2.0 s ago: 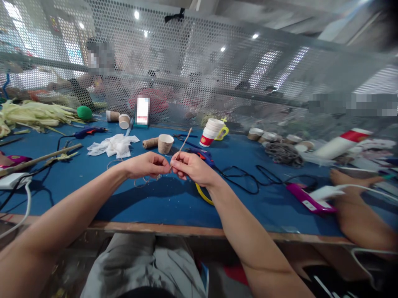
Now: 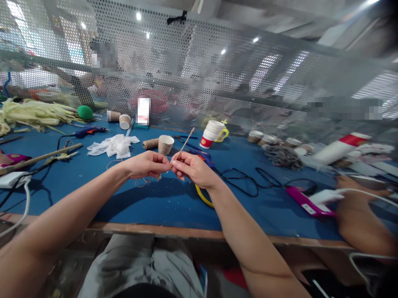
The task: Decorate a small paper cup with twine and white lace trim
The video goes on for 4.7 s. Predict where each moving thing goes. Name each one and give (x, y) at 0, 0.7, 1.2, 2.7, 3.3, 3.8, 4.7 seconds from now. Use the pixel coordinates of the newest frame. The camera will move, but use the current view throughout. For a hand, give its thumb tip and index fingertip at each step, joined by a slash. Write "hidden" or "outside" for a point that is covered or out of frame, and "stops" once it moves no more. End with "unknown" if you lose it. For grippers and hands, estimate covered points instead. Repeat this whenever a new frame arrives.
thin twine-wrapped wire stick: (182, 150) (184, 150) (181, 149) (175, 133) (158, 126) (132, 113) (172, 136)
loose strand of jute twine: (146, 180) (146, 180) (147, 181) (156, 174) (154, 170) (159, 170) (156, 182)
left hand: (172, 168)/(168, 171) (173, 169)/(169, 173) (173, 169)/(169, 173) (173, 158)/(170, 160) (166, 147)/(164, 149) (147, 127)/(145, 129) (173, 162)/(168, 165)
right hand: (171, 162)/(173, 164) (170, 162)/(173, 164) (169, 162)/(173, 165) (171, 158)/(171, 162) (165, 165)/(160, 156) (164, 161)/(163, 162) (170, 156)/(173, 160)

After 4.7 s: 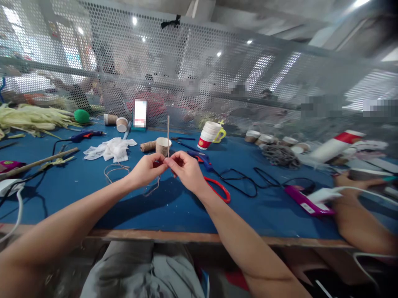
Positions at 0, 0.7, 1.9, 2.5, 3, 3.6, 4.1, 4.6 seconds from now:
thin twine-wrapped wire stick: (169, 139) (179, 146) (182, 149) (181, 149) stops
left hand: (170, 165)/(165, 168) (173, 169)/(168, 173) (172, 168)/(166, 173) stops

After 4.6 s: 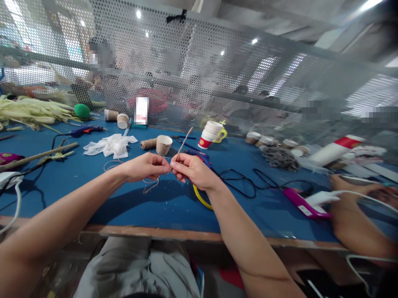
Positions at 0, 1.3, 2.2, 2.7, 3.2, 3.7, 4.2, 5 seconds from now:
thin twine-wrapped wire stick: (180, 149) (182, 150) (178, 137) (165, 132) (168, 163) (168, 162) (167, 160) (166, 156)
loose strand of jute twine: (151, 184) (150, 183) (151, 181) (152, 180) (157, 184) (164, 182) (162, 179) (161, 174)
blue hot glue gun: (202, 157) (202, 157) (202, 157) (202, 157) (202, 157) (202, 157) (202, 157) (199, 147)
left hand: (172, 169)/(166, 174) (173, 169)/(166, 174) (171, 158)/(167, 163) (168, 159)/(166, 160) (168, 166)/(165, 164) (165, 163)/(166, 165) (164, 161)/(164, 163) (163, 157)/(162, 159)
right hand: (170, 163)/(172, 167) (169, 163)/(171, 167) (169, 155)/(169, 160) (167, 157)/(169, 163) (166, 164)/(171, 169) (166, 162)/(172, 168) (176, 152)/(177, 159) unknown

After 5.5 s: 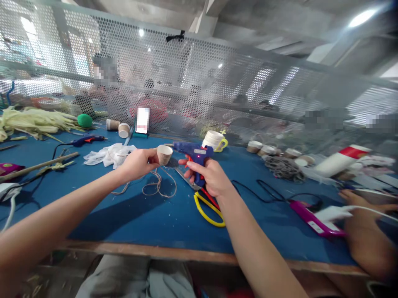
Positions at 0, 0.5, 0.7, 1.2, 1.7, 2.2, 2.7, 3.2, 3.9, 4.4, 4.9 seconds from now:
thin twine-wrapped wire stick: (126, 186) (155, 161) stops
blue hot glue gun: (196, 155) (184, 165) (180, 169) (180, 168) (180, 169) (180, 169) (180, 168) (185, 163) (187, 162) stops
right hand: (187, 162)/(185, 160) (176, 173)/(179, 179) (173, 175)/(176, 181) (174, 175)/(176, 181) (174, 175)/(177, 180) (174, 175)/(177, 180) (175, 174)/(177, 180) (179, 171)/(183, 181) stops

